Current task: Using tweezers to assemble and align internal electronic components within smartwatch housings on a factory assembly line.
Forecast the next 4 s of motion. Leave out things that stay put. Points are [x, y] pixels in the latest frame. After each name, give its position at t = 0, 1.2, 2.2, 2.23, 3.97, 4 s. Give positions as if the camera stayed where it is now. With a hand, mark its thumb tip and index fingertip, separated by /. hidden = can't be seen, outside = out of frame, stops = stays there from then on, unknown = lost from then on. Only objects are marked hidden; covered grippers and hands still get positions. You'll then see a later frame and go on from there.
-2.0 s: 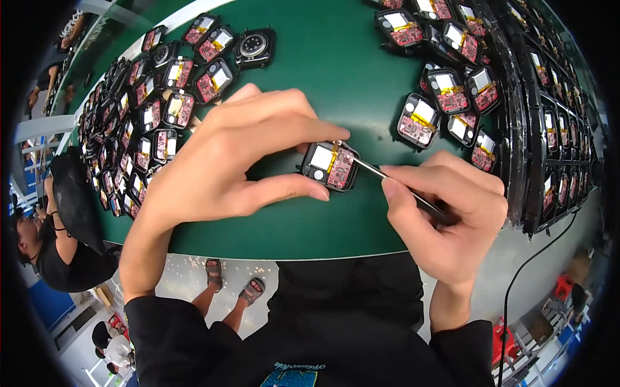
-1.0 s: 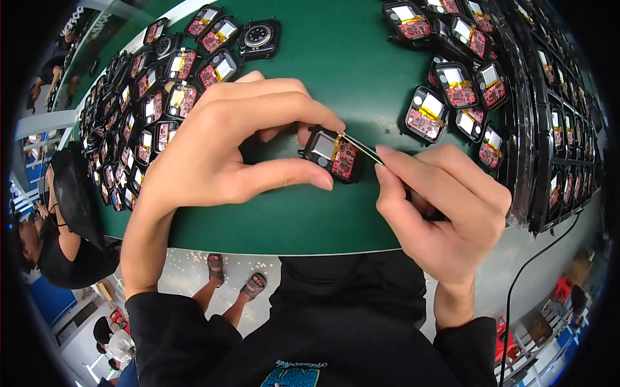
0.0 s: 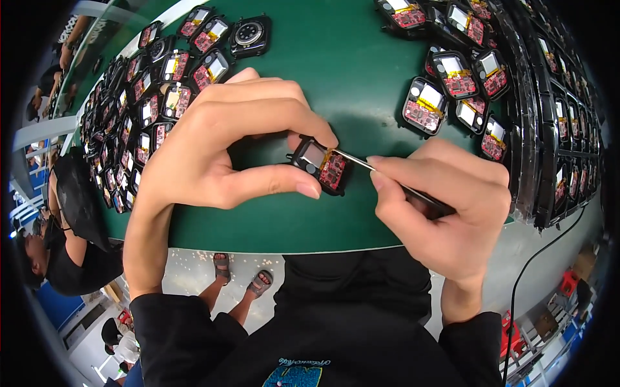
metal tweezers: [392, 181] [406, 168] stops
black smartwatch housing: [322, 165] outside outside stops
black smartwatch housing: hidden hidden [166, 1] [171, 12] [340, 148] [340, 148]
left hand: [305, 211]/[315, 141] outside [166, 15]/[162, 0] [199, 6]/outside [319, 182]/[339, 122] [318, 182]/[338, 121]
right hand: [388, 178]/[378, 164] [390, 166]/[389, 149] [393, 168]/[390, 150] [395, 168]/[393, 150] [401, 165]/[396, 142] [400, 165]/[395, 141]

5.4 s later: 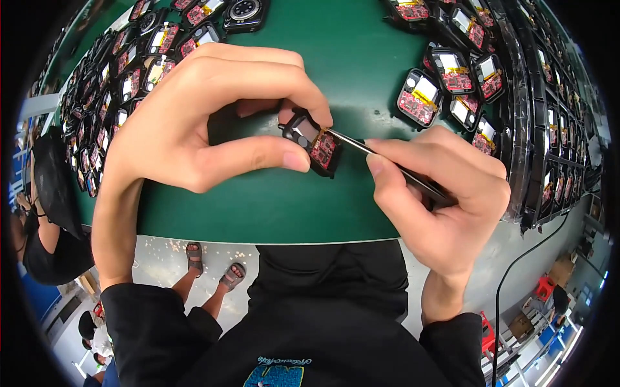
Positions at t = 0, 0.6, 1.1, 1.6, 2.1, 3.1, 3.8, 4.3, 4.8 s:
metal tweezers: [389, 165] [403, 170] [407, 164] [404, 165] [404, 164] [406, 160] [394, 149] stops
black smartwatch housing: [313, 142] [323, 138] outside outside stops
black smartwatch housing: [246, 12] [246, 12] [246, 12] [246, 12] [292, 46] [324, 110] [324, 123] [330, 122] [317, 127]
left hand: [287, 177]/[308, 116] [296, 170]/[330, 112] [386, 6]/outside outside [289, 43]/[311, 15] [289, 145]/[315, 67] [295, 157]/[325, 96] [297, 151]/[329, 93] [286, 157]/[326, 99]
right hand: [382, 165]/[377, 144] [389, 164]/[392, 144] [394, 158]/[394, 142] [391, 159]/[391, 138] [392, 159]/[395, 140] [399, 160]/[400, 136] [387, 147]/[388, 131] [390, 147]/[391, 124] [386, 149]/[383, 129]

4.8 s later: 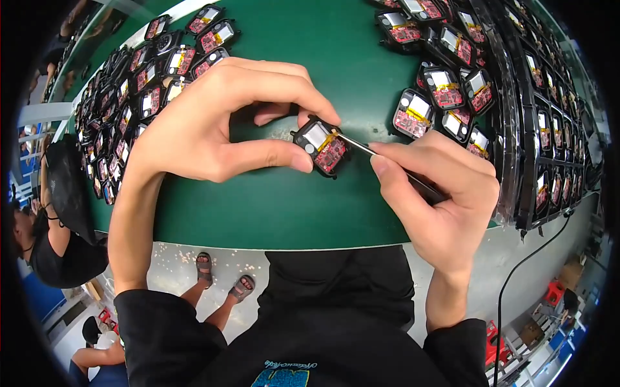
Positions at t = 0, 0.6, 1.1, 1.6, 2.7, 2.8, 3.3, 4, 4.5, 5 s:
metal tweezers: [390, 164] [391, 167] [390, 168] [386, 170] [391, 171] [389, 171] [388, 177] [399, 170] [397, 165] [391, 164]
black smartwatch housing: [322, 146] [322, 149] [323, 149] [321, 149] [322, 150] [322, 149] [324, 150] [331, 140] outside outside
left hand: [295, 173]/[329, 120] [294, 178]/[326, 124] [295, 177]/[326, 124] [296, 177]/[322, 127] [296, 177]/[323, 126] [296, 177]/[322, 126] [291, 179]/[323, 127] [308, 169]/[327, 119] [313, 22]/outside outside
right hand: [384, 163]/[380, 145] [381, 165]/[376, 149] [381, 165]/[376, 149] [380, 167]/[374, 151] [386, 169]/[380, 154] [384, 170]/[380, 154] [383, 177]/[389, 167] [390, 167]/[395, 147] [388, 162]/[392, 144] [386, 161]/[389, 143]

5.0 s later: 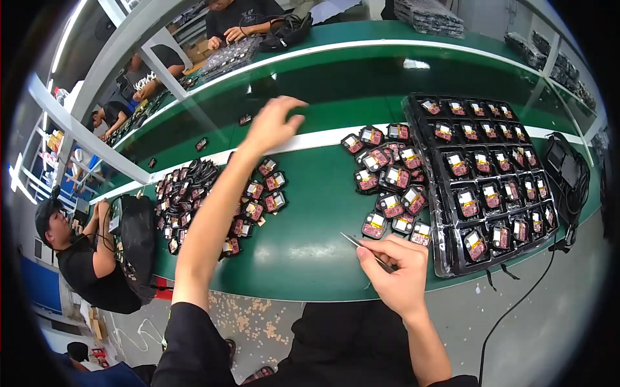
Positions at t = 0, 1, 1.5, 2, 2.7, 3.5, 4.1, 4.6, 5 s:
black smartwatch housing: [245, 120] [327, 223] [335, 241] [331, 244] [331, 242] [328, 246] [328, 247] [331, 246] [332, 242]
left hand: [302, 120]/[306, 106] [323, 246]/[340, 201] [324, 260]/[341, 229] [322, 265]/[337, 232] [322, 258]/[335, 231] [316, 262]/[333, 234] [317, 265]/[332, 237] [317, 264]/[336, 235] [325, 258]/[335, 230]

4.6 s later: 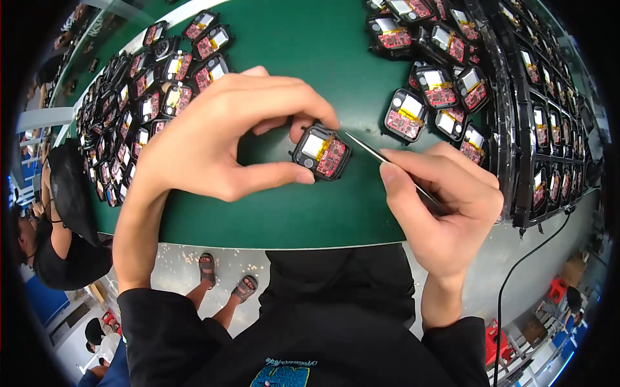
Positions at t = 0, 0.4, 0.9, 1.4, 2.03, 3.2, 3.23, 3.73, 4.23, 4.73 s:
metal tweezers: [392, 166] [390, 168] [387, 167] [387, 168] [398, 165] [384, 173] [384, 173] [382, 172] [380, 173] [378, 178]
black smartwatch housing: [322, 153] [320, 145] [346, 16] stops
black smartwatch housing: hidden outside outside outside [312, 131] [322, 150] [321, 150] [314, 155] [312, 158] [314, 162]
left hand: [294, 182]/[328, 130] [307, 170]/[326, 119] [326, 33]/outside outside [298, 176]/[318, 103] [301, 183]/[319, 125] [301, 183]/[318, 125] [289, 186]/[313, 131] [290, 190]/[317, 132] [292, 190]/[312, 142]
right hand: [388, 170]/[387, 153] [386, 169]/[389, 152] [380, 166]/[381, 148] [376, 163]/[377, 144] [390, 165]/[393, 145] [382, 173]/[379, 152] [382, 173]/[378, 152] [379, 175]/[375, 155] [378, 178]/[371, 159] [375, 178]/[369, 161]

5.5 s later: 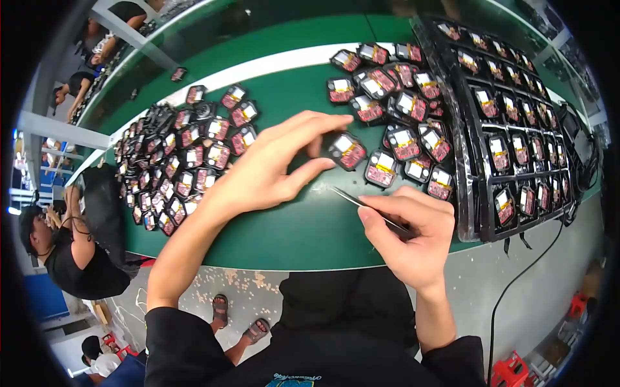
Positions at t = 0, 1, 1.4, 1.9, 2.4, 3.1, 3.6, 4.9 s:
metal tweezers: [373, 211] [380, 208] [379, 207] [374, 213] [362, 212] [355, 210] [362, 216] [362, 218]
black smartwatch housing: [346, 150] [358, 141] stops
black smartwatch housing: [178, 74] [289, 148] [312, 196] [320, 200] [318, 206] [318, 202] [311, 208] [311, 210]
left hand: [324, 168]/[348, 125] [291, 165]/[309, 117] [308, 225]/[316, 168] [310, 225]/[318, 181] [308, 238]/[319, 184] [310, 235]/[313, 182] [305, 243]/[314, 188] [304, 241]/[309, 193]
right hand: [366, 212]/[364, 197] [374, 207]/[374, 195] [377, 210]/[377, 194] [375, 215]/[374, 199] [361, 215]/[356, 203] [359, 213]/[351, 195] [361, 219]/[353, 204] [359, 219]/[352, 207]

